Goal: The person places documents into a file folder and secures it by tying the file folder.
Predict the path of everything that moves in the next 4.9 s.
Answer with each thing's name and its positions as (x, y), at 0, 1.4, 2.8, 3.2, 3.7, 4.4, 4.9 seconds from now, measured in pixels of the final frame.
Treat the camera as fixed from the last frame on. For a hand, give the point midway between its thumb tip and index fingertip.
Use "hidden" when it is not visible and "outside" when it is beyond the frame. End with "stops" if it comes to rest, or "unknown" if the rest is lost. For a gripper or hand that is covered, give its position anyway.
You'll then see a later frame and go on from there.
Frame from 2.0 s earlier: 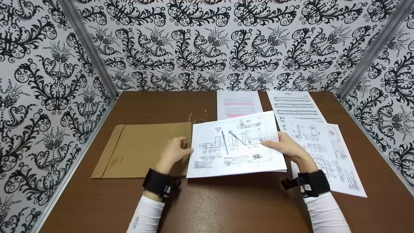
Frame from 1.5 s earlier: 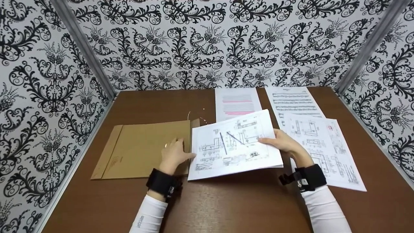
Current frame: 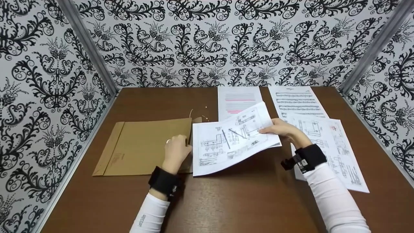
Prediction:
technical drawing sheets with blue lines: (234, 140) (231, 133) (212, 139) (209, 140) (208, 140) (206, 140) (205, 141)
right hand: (260, 133) (252, 129) (226, 137) (222, 137) (218, 138) (212, 139) (209, 138)

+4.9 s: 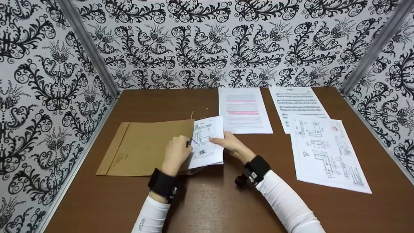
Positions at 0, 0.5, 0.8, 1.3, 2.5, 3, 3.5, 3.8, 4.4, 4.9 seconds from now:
right hand: (210, 139) (211, 139) (216, 138) (217, 139) (211, 138) (210, 138) (208, 143) (206, 142) (203, 143) (202, 145)

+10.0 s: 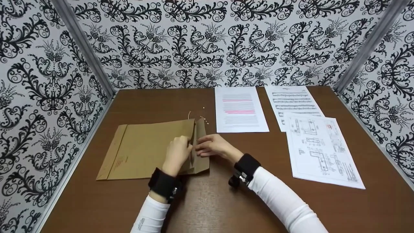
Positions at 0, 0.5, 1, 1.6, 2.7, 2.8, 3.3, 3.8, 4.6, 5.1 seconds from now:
text sheets with pink highlighting: (240, 109) (240, 109) (240, 109) (240, 109) (240, 109) (240, 109) (240, 110) (241, 112) (241, 120) (243, 125)
left hand: (191, 147) (194, 150) (198, 147) (213, 137) (228, 139) (228, 139) (229, 140) (229, 144) (231, 156) (232, 164)
right hand: (199, 145) (210, 143) (223, 139) (241, 133) (258, 131) (257, 132) (259, 133) (259, 136) (260, 146) (262, 153)

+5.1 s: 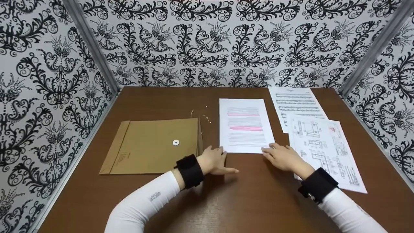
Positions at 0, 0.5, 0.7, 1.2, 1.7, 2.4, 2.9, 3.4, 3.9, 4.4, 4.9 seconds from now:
text sheets with pink highlighting: (245, 125) (247, 130) (247, 131) (249, 136) (250, 141) stops
left hand: (233, 163) (234, 170) (235, 173) (236, 180) (237, 186) (233, 182) (231, 171) (229, 167) stops
right hand: (263, 154) (265, 160) (266, 163) (269, 170) (271, 176) (273, 175) (273, 161) (275, 154) (277, 148) (280, 147) (273, 153)

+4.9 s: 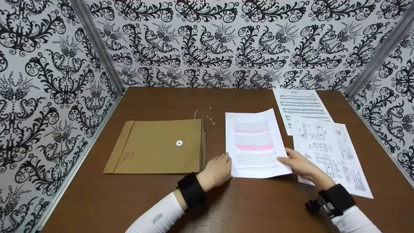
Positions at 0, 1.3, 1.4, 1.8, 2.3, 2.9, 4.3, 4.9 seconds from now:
text sheets with pink highlighting: (255, 143) (258, 135) (258, 134) (257, 129) (250, 127) (244, 125) (242, 136) (245, 135)
left hand: (231, 168) (228, 159) (228, 159) (231, 153) (225, 141) (216, 133) (211, 134) (207, 138)
right hand: (277, 156) (282, 151) (283, 150) (281, 147) (272, 144) (265, 142) (264, 133) (267, 132)

